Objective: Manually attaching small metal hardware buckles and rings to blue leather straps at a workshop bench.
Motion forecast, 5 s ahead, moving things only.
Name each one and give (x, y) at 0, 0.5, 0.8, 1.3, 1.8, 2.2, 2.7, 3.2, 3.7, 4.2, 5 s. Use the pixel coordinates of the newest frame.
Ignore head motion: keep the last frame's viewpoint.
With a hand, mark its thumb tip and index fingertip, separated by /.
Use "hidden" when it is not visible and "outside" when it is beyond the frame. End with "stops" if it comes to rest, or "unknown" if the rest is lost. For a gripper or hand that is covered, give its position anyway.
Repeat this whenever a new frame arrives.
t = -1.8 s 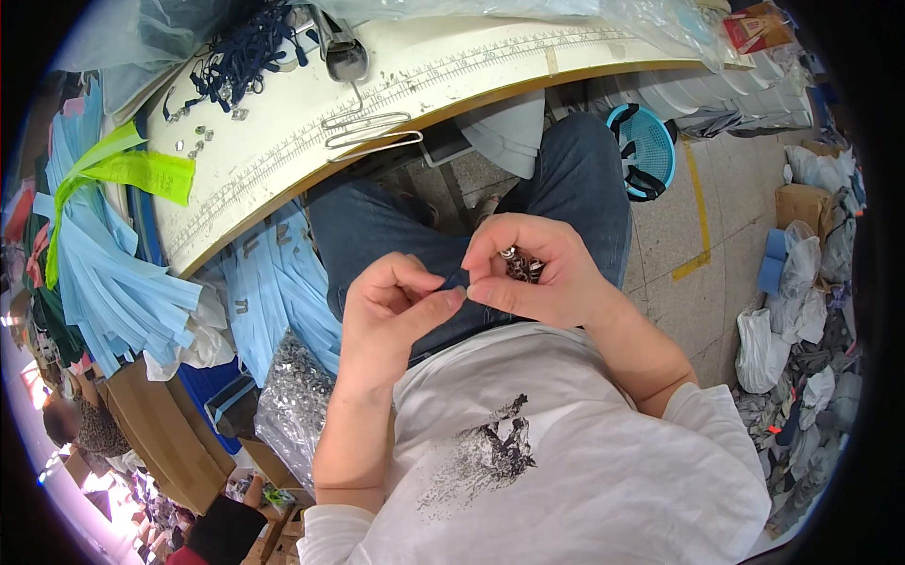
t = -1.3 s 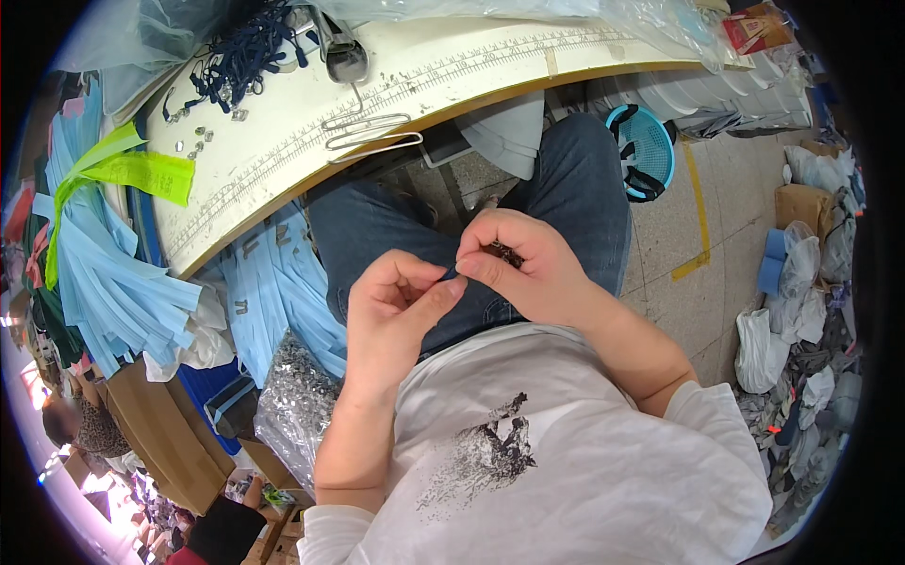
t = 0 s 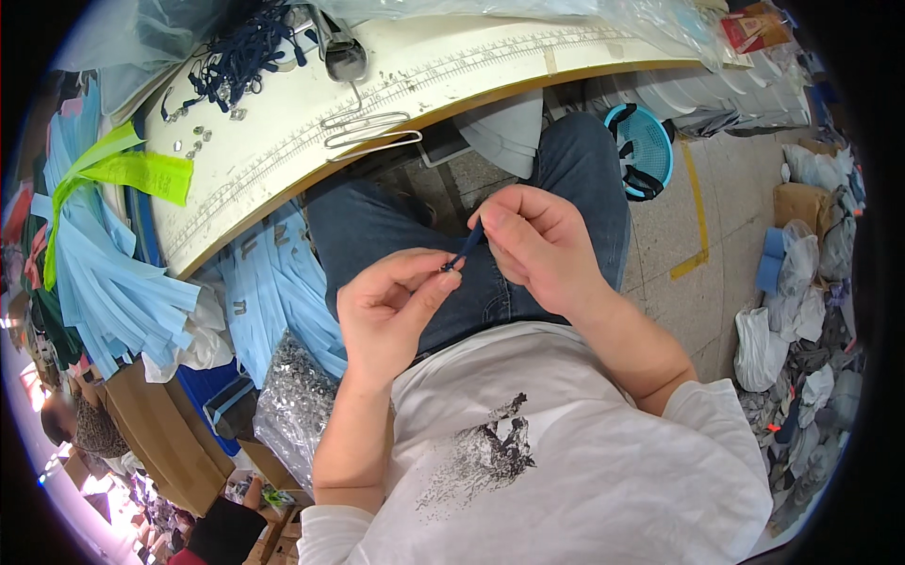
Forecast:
handful of small metal fittings: hidden hidden hidden (522, 183) (528, 248) (526, 249) (523, 250) (518, 261) (523, 264) (517, 275) (524, 268)
short navy blue strap: (465, 247) (461, 247) (436, 113) hidden hidden hidden hidden hidden hidden hidden hidden
short navy blue strap: hidden hidden hidden hidden hidden (197, 149) (437, 277) (446, 285) (457, 288) (454, 280) (434, 298)
small silver metal end cap: hidden hidden hidden hidden (502, 226) (510, 243) (480, 256) (467, 273) (460, 274) stops
left hand: (450, 283)/(443, 255) (445, 288)/(432, 269) (404, 255)/(388, 221) (292, 79)/(284, 58) (304, 72)/(300, 60) (183, 136)/(169, 125) (427, 285)/(432, 261) (444, 300)/(439, 279) stops
right hand: (494, 215)/(477, 228) (495, 207)/(477, 223) (471, 71)/(454, 89) (511, 128)/(479, 135) (514, 204)/(493, 220) (524, 227)/(504, 233) (498, 253)/(487, 252) (474, 284)/(472, 269) (471, 292)/(469, 269) (465, 291)/(464, 268) (469, 289)/(466, 262)

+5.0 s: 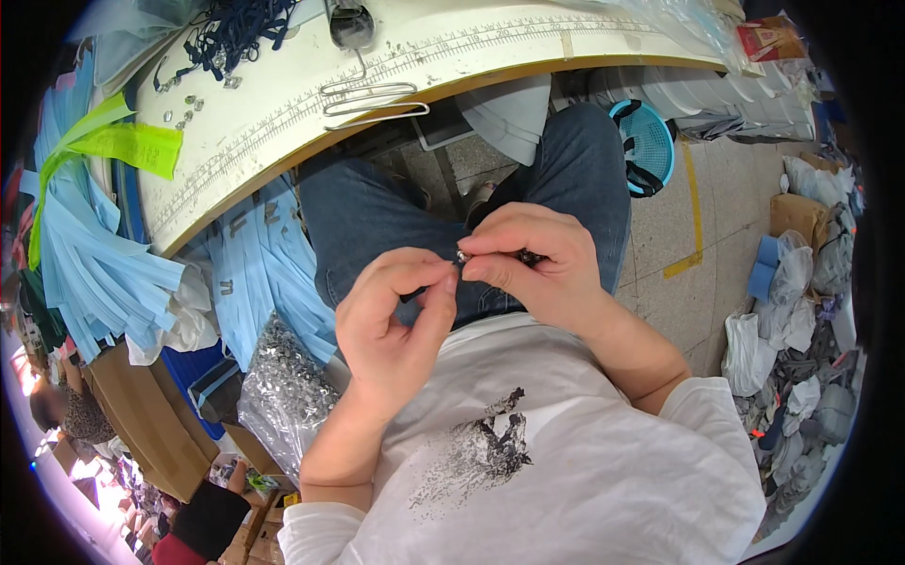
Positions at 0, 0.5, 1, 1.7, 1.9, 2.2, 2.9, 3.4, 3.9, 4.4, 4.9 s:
handful of small metal fittings: (529, 257) (529, 258) (519, 252) (507, 236) (519, 237) (519, 238) (526, 247) (518, 244) (527, 236) hidden hidden
short navy blue strap: (433, 284) (457, 265) (448, 268) (437, 275) (448, 271) (454, 268) (460, 261) (451, 249) (451, 256) (459, 248) (462, 248)
small silver metal end cap: (461, 257) (464, 259) (460, 264) (436, 276) hidden hidden hidden hidden (434, 264) (434, 264) (442, 280)
left hand: (446, 282)/(440, 271) (446, 276)/(441, 266) (452, 280)/(441, 262) (451, 278)/(430, 267) (456, 291)/(441, 267) (466, 314)/(453, 279) (450, 279)/(440, 261) (440, 262)/(429, 242) (447, 277)/(436, 250) (457, 291)/(442, 259) (455, 292)/(442, 270)
right hand: (470, 276)/(468, 247) (469, 282)/(470, 254) (475, 271)/(467, 256) (476, 241)/(467, 237) (479, 241)/(473, 222) (477, 249)/(471, 226) (481, 261)/(481, 244) (469, 262)/(466, 247) (487, 242)/(479, 250) (488, 212)/(476, 225) (487, 205)/(475, 220)

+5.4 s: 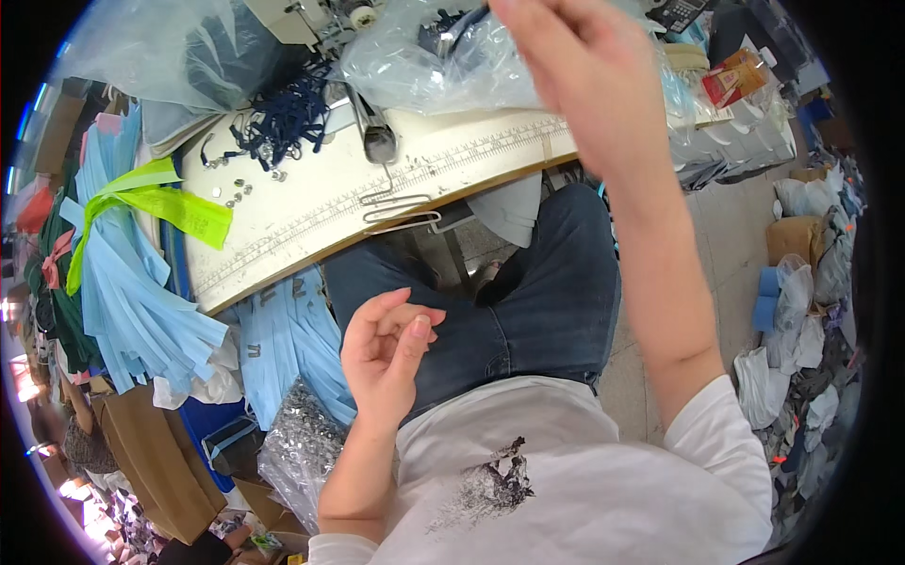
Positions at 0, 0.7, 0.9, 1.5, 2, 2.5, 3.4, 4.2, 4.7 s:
handful of small metal fittings: hidden (519, 327) (515, 331) (522, 338) (527, 341) (515, 314) (507, 317) (512, 322) (506, 308)
short navy blue strap: hidden hidden hidden hidden (424, 308) (451, 329) (451, 330) (453, 333) (460, 325)
small silver metal end cap: hidden hidden hidden hidden (483, 322) (476, 320) (466, 327) (462, 329) (457, 325)
left hand: (418, 321)/(402, 288) (284, 178)/(274, 172) (299, 158)/(291, 155) (309, 150)/(299, 134) (408, 324)/(414, 304) (444, 338)/(449, 328) (451, 343)/(442, 328) (456, 341)/(443, 331) (456, 336)/(451, 324)
right hand: (509, 18)/(502, 34) (502, 293)/(489, 299) (496, 304)/(483, 309) (495, 300)/(481, 309) (493, 307)/(473, 318) (490, 316)/(473, 311) (480, 325)/(467, 321) (474, 333)/(461, 322) (481, 315)/(473, 313)

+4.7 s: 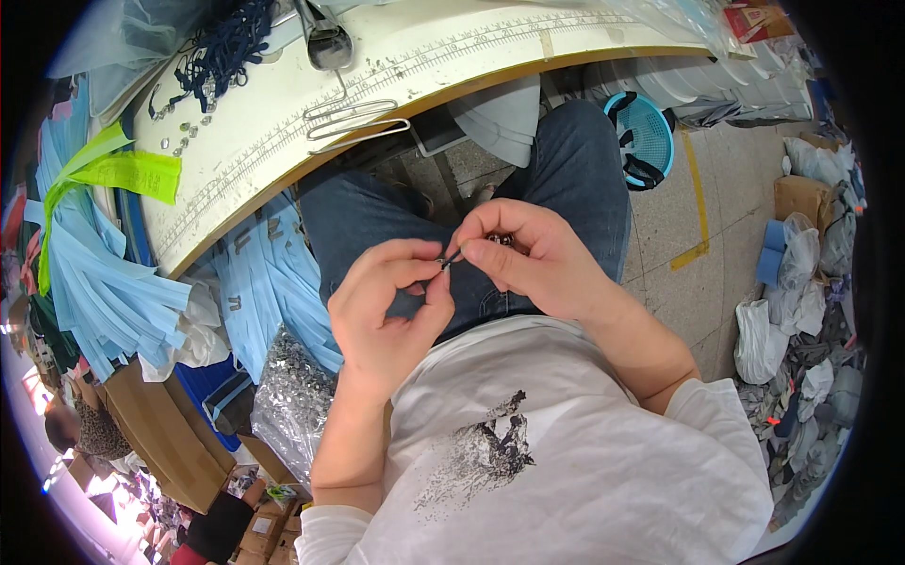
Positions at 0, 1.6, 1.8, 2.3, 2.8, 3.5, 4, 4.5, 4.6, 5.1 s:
short navy blue strap: (445, 263) (442, 250) (441, 250) (442, 254) (441, 251) (449, 253) (451, 252) (428, 94) outside hidden
left hand: (443, 276)/(434, 262) (430, 266)/(426, 250) (433, 270)/(427, 255) (436, 267)/(430, 254) (439, 265)/(434, 250) (447, 274)/(427, 242) (451, 294)/(437, 268) (434, 270)/(405, 223) (430, 268)/(404, 224) (231, 79)/(219, 68)
right hand: (471, 251)/(462, 248) (461, 255)/(448, 245) (458, 258)/(450, 244) (460, 254)/(455, 241) (458, 256)/(453, 244) (459, 263)/(457, 255) (473, 223)/(475, 227) (458, 82)/(468, 104) outside (492, 194)/(475, 202)

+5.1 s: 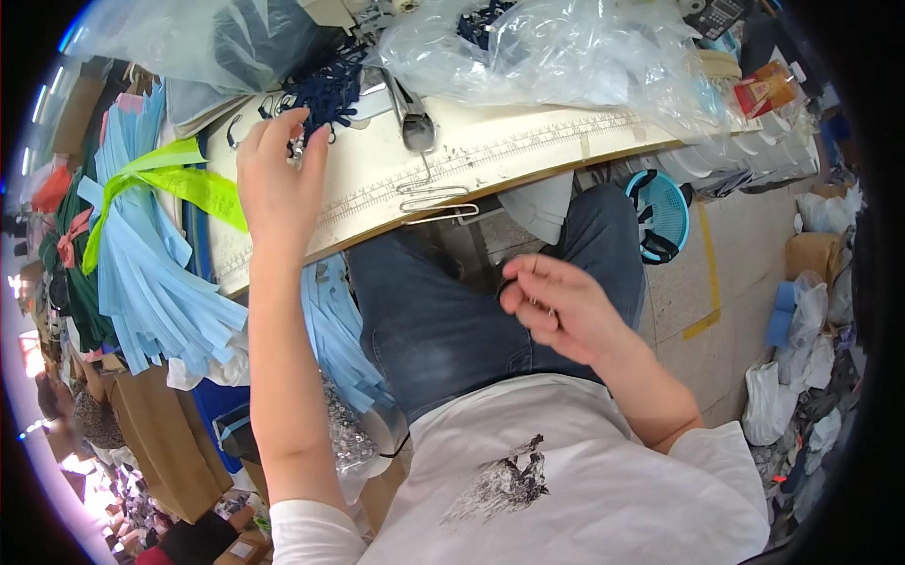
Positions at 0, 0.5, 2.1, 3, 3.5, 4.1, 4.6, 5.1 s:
handful of small metal fittings: (544, 308) (557, 335) hidden (569, 310) (559, 313) (542, 319) (542, 329) hidden
short navy blue strap: hidden hidden hidden hidden (476, 323) (496, 336) (508, 339) (510, 345)
small silver metal end cap: hidden (516, 308) (534, 297) (547, 291) (519, 315) (506, 329) (514, 333) hidden
left hand: (322, 134)/(311, 121) (282, 106)/(282, 107) (327, 115)/(309, 115) (185, 98)/(198, 75) (470, 337)/(470, 306) (490, 347)/(491, 338) (501, 351)/(500, 344) (504, 350)/(500, 328)
right hand: (532, 269)/(517, 275) (527, 297)/(509, 304) (542, 287)/(525, 296) (557, 281)/(542, 288) (534, 304)/(511, 309) (517, 326)/(508, 331) (520, 339)/(511, 330) (519, 336)/(510, 334)

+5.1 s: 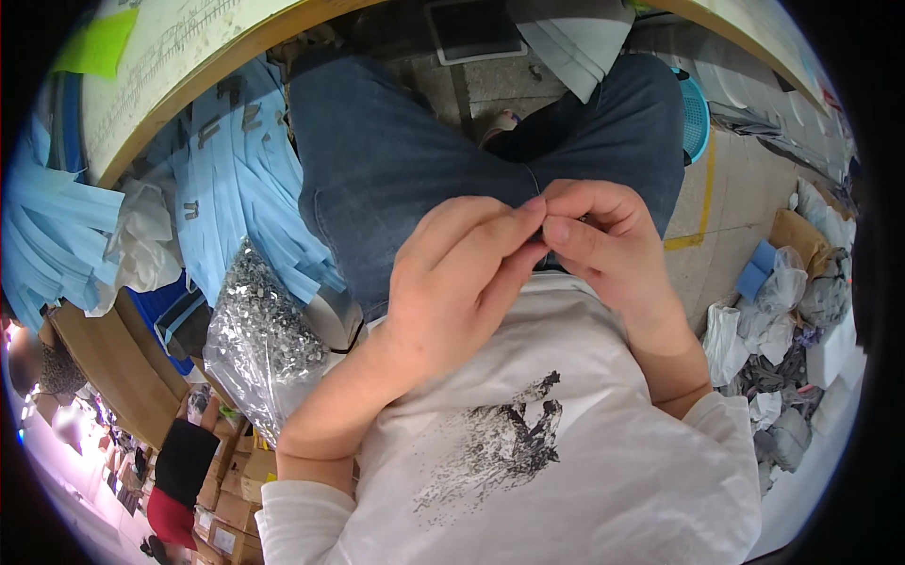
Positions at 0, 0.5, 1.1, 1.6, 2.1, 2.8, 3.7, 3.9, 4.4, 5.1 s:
short navy blue strap: (539, 236) (537, 244) (528, 251) (523, 224) (522, 220) (518, 212) (524, 198) (520, 198) hidden hidden
small silver metal end cap: hidden hidden (530, 251) hidden hidden (501, 222) (496, 234) (497, 239) hidden hidden
left hand: (524, 241)/(531, 206) (517, 251)/(525, 230) (503, 261)/(513, 226) (507, 244)/(513, 215) (503, 235)/(503, 215) (506, 243)/(496, 204) (501, 249)/(500, 219) (503, 253)/(499, 225) (432, 185)/(410, 125) outside
right hand: (554, 224)/(539, 218) (549, 231)/(534, 231) (562, 194)/(544, 212) (553, 215)/(540, 214) (545, 219)/(553, 208) (547, 211)/(539, 203) (565, 148)/(542, 165) (567, 147)/(539, 165) unknown

